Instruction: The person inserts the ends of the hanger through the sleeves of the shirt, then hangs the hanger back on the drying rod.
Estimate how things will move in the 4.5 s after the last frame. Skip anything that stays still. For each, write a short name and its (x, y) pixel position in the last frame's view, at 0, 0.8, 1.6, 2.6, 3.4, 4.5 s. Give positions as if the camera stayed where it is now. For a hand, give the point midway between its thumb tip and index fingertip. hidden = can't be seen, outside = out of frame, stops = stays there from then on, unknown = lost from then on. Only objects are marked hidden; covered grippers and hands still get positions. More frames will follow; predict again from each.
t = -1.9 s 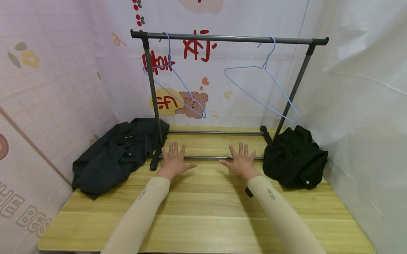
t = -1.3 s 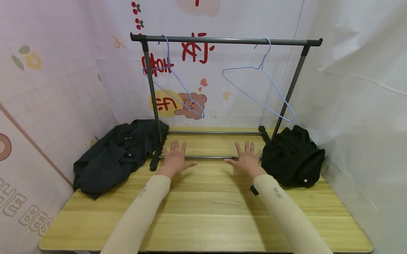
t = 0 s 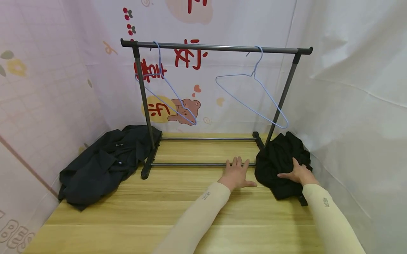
black button-up shirt: (284, 165) (258, 168) (211, 161) (205, 165) (205, 168) (207, 170)
left hand: (254, 173) (246, 165) (200, 147) (176, 152) (183, 148) (187, 149)
right hand: (290, 167) (254, 153) (223, 133) (219, 156) (224, 152) (219, 157)

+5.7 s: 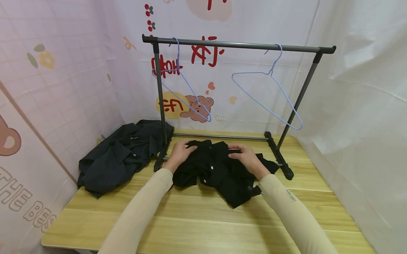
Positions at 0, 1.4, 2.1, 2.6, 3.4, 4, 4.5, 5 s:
left hand: (196, 145) (171, 144) (202, 147) (201, 146) (200, 149) stops
right hand: (228, 152) (234, 150) (236, 154) (239, 152) (251, 114) (286, 85) (287, 85) (292, 90)

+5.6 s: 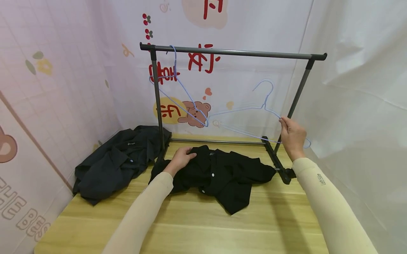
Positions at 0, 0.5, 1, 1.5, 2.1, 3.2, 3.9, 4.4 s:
black button-up shirt: (215, 175) (215, 175) (215, 174) (215, 175) (215, 175) (221, 165) (223, 160) (227, 157)
light blue wire hanger: (261, 121) (253, 137) (234, 146) (215, 151) (215, 157) (245, 148) (256, 144) (266, 143)
left hand: (196, 151) (195, 150) (197, 150) (203, 148) (212, 147) (173, 157) (158, 146) (140, 130)
right hand: (282, 118) (273, 133) (254, 140) (232, 147) (216, 149) (245, 141) (259, 140) (269, 140)

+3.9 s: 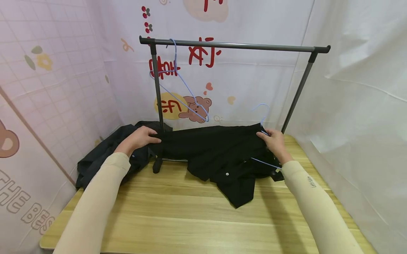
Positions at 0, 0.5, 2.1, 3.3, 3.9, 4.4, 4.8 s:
black button-up shirt: (224, 155) (228, 152) (222, 159) (222, 161) (222, 163) stops
light blue wire hanger: (257, 139) (267, 139) (245, 142) (242, 144) (236, 145) (232, 145) (224, 147)
left hand: (159, 141) (141, 125) (196, 133) (197, 144) (184, 157) (188, 153) (216, 138)
right hand: (260, 135) (271, 135) (246, 137) (241, 137) (237, 140) (234, 139) (225, 141)

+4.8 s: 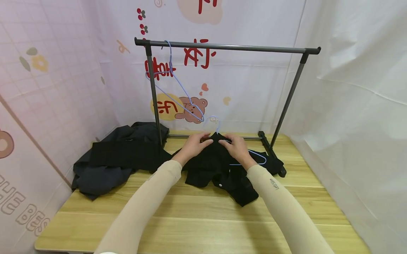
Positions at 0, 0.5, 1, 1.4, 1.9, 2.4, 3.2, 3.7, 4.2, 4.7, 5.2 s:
black button-up shirt: (215, 164) (211, 163) (207, 162) (208, 160) (207, 160) (208, 160) (208, 162) (209, 161) (214, 161) (212, 166) (212, 164)
light blue wire hanger: (219, 146) (209, 145) (195, 142) (194, 139) (197, 138) (197, 139) (199, 141) (196, 141) (195, 141) (200, 143) (196, 142)
left hand: (211, 138) (203, 141) (189, 136) (188, 135) (192, 133) (190, 135) (194, 136) (188, 134) (187, 138) (198, 137) (194, 137)
right hand: (220, 140) (217, 139) (233, 141) (233, 141) (213, 161) (224, 157) (226, 150) (238, 147) (242, 136) (222, 137) (232, 143)

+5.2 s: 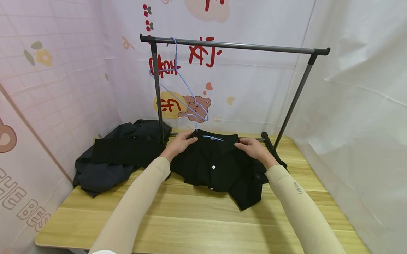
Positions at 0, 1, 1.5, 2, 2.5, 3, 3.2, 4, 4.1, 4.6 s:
black button-up shirt: (215, 164) (218, 160) (217, 157) (215, 161) (211, 157) (212, 159) (212, 160) (215, 156) (216, 155) (226, 147)
light blue wire hanger: (200, 142) (224, 142) (226, 140) (217, 144) (209, 137) (212, 140) (213, 140) (227, 134) (230, 133) (244, 125)
left hand: (198, 136) (188, 138) (176, 139) (195, 136) (189, 131) (191, 132) (192, 133) (167, 140) (164, 142) (161, 153)
right hand: (236, 143) (237, 140) (241, 139) (232, 142) (240, 144) (236, 140) (235, 142) (250, 142) (253, 142) (265, 138)

